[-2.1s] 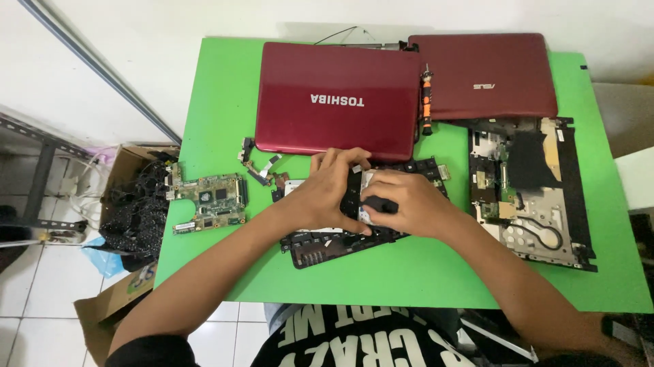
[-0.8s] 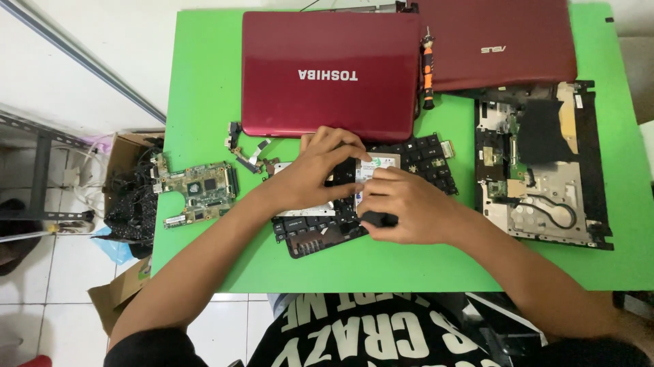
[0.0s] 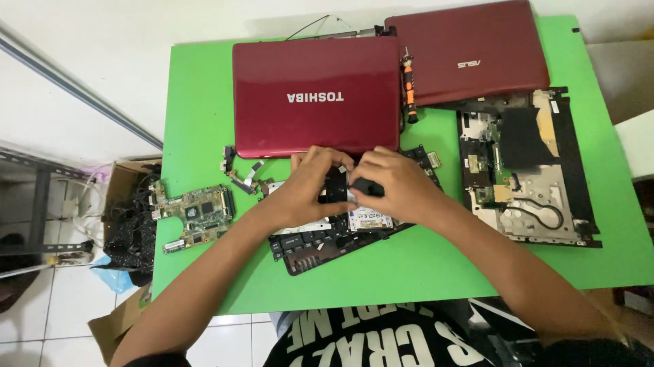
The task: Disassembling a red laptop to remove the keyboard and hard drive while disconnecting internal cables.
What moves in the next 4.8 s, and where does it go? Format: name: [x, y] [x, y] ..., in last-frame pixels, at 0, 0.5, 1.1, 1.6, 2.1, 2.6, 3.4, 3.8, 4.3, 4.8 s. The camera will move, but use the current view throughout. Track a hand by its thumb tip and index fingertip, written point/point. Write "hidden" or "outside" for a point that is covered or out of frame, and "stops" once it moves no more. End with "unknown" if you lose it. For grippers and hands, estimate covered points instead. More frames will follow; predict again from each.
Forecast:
small black handheld brush tool: [368, 188] [383, 220] [381, 195] [375, 173] [384, 213] [387, 191] [381, 178] [385, 190] [390, 213] [393, 186]
left hand: [353, 210]/[350, 170] [356, 208]/[351, 178] [356, 209]/[352, 178] [355, 210]/[351, 176] [356, 209]/[353, 186] stops
right hand: [354, 190]/[355, 183] [367, 233]/[368, 223] [367, 198]/[368, 193] [362, 172]/[363, 166] [373, 221]/[371, 213] [374, 196]/[374, 189] [368, 181]/[366, 173] [373, 201]/[370, 194] [380, 229]/[373, 222] [379, 196]/[380, 192]

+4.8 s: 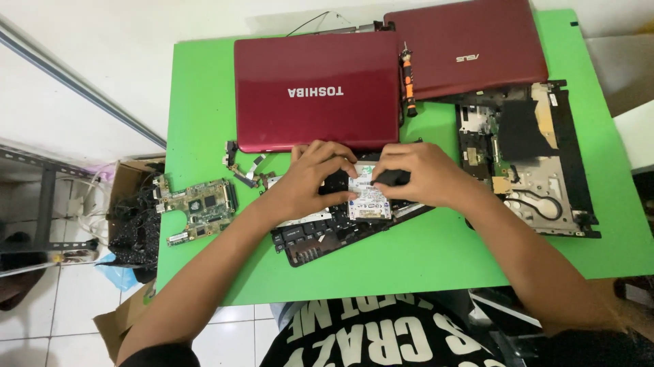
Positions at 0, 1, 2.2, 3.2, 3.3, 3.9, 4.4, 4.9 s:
small black handheld brush tool: [392, 177] [397, 172] [389, 160] [395, 160] [396, 165] [401, 208] [405, 159] [408, 168]
right hand: [379, 188]/[380, 183] [383, 185]/[380, 175] [375, 164]/[373, 157] [380, 167]/[379, 158] [382, 170]/[381, 164] [392, 225]/[384, 217] [391, 167]/[394, 156] [396, 178]/[399, 169]

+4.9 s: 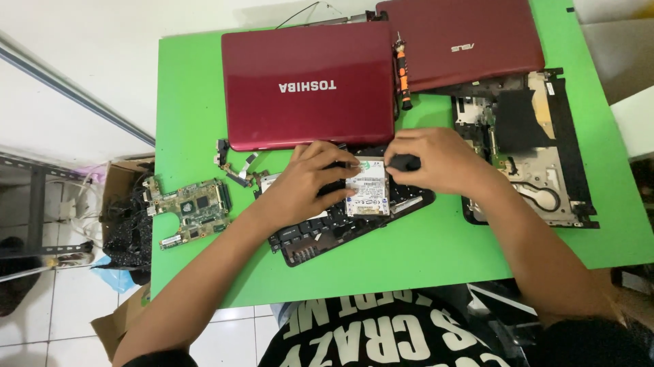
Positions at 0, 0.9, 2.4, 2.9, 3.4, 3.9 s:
small black handheld brush tool: [405, 163] [413, 146] [388, 179] [392, 193] [391, 187] [395, 173]
left hand: [355, 193]/[357, 177] [370, 221]/[372, 169] [363, 221]/[364, 142] [360, 221]/[362, 138] [361, 224]/[366, 141] [362, 224]/[368, 142]
right hand: [393, 174]/[396, 164] [393, 151]/[391, 147] [367, 180]/[363, 171] [368, 197]/[365, 192] [367, 190]/[362, 186] [369, 173]/[366, 169]

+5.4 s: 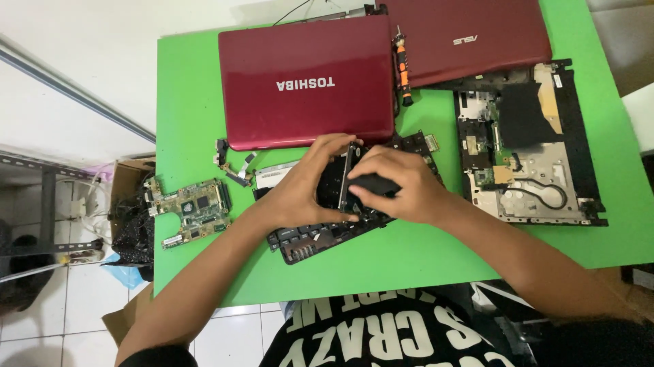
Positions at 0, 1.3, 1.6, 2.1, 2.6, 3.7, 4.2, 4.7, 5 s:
2.5-inch hard drive with white label and blue circuit board: [347, 178] [348, 187] [360, 189] stops
small black handheld brush tool: [375, 185] [362, 206] [378, 161] [374, 165] [369, 187] [373, 188] [381, 175] [388, 164] [388, 162]
left hand: [355, 220]/[355, 140] [355, 223]/[355, 152] stops
right hand: [351, 185]/[348, 177] [343, 207]/[345, 204] [363, 158]/[364, 153] [359, 164]/[359, 157] [353, 188]/[356, 184] [357, 192]/[358, 187] [364, 178]/[367, 172] [373, 167]/[374, 160] [372, 165]/[372, 157]

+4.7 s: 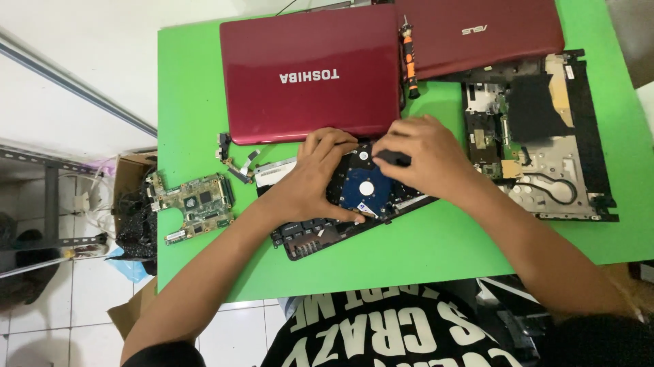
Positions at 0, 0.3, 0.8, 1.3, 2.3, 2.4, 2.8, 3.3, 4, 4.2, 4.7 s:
small black handheld brush tool: [393, 158] [394, 156] [384, 188] [399, 159] [394, 157] [394, 166] [395, 184] [396, 158] [406, 163] [398, 193] [402, 191]
right hand: [378, 161]/[379, 154] [378, 158]/[378, 151] [365, 196]/[366, 189] [382, 165]/[385, 158] [378, 156]/[377, 150] [375, 166]/[376, 162] [375, 189]/[380, 184] [378, 155]/[384, 154] [386, 170]/[388, 167] [380, 202]/[383, 197] [384, 202]/[386, 198]

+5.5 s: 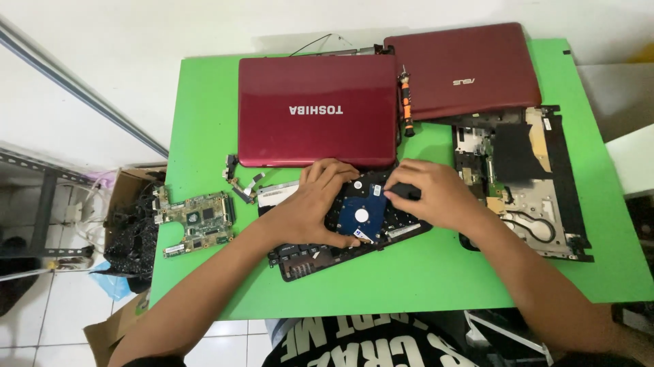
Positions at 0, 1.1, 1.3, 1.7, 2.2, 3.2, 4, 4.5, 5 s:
2.5-inch hard drive with white label and blue circuit board: [361, 211] [363, 211] [368, 211] [365, 189] [367, 184] [365, 184] [363, 184] [364, 184] [366, 176]
small black handheld brush tool: [405, 192] [408, 180] [410, 176] [415, 177] [403, 193] [408, 180] [410, 176] [409, 178] [394, 198]
left hand: [358, 247]/[359, 182] [363, 248]/[375, 180] [367, 244]/[371, 208] [357, 212]/[363, 188] [362, 210]/[359, 190] [360, 209]/[353, 198] stops
right hand: [391, 197]/[392, 192] [390, 180]/[390, 173] [392, 175]/[392, 170] [390, 172]/[390, 165] [380, 185]/[379, 179] [387, 172]/[388, 168] [386, 169]/[387, 163] [387, 175]/[387, 167] [374, 194]/[375, 180]

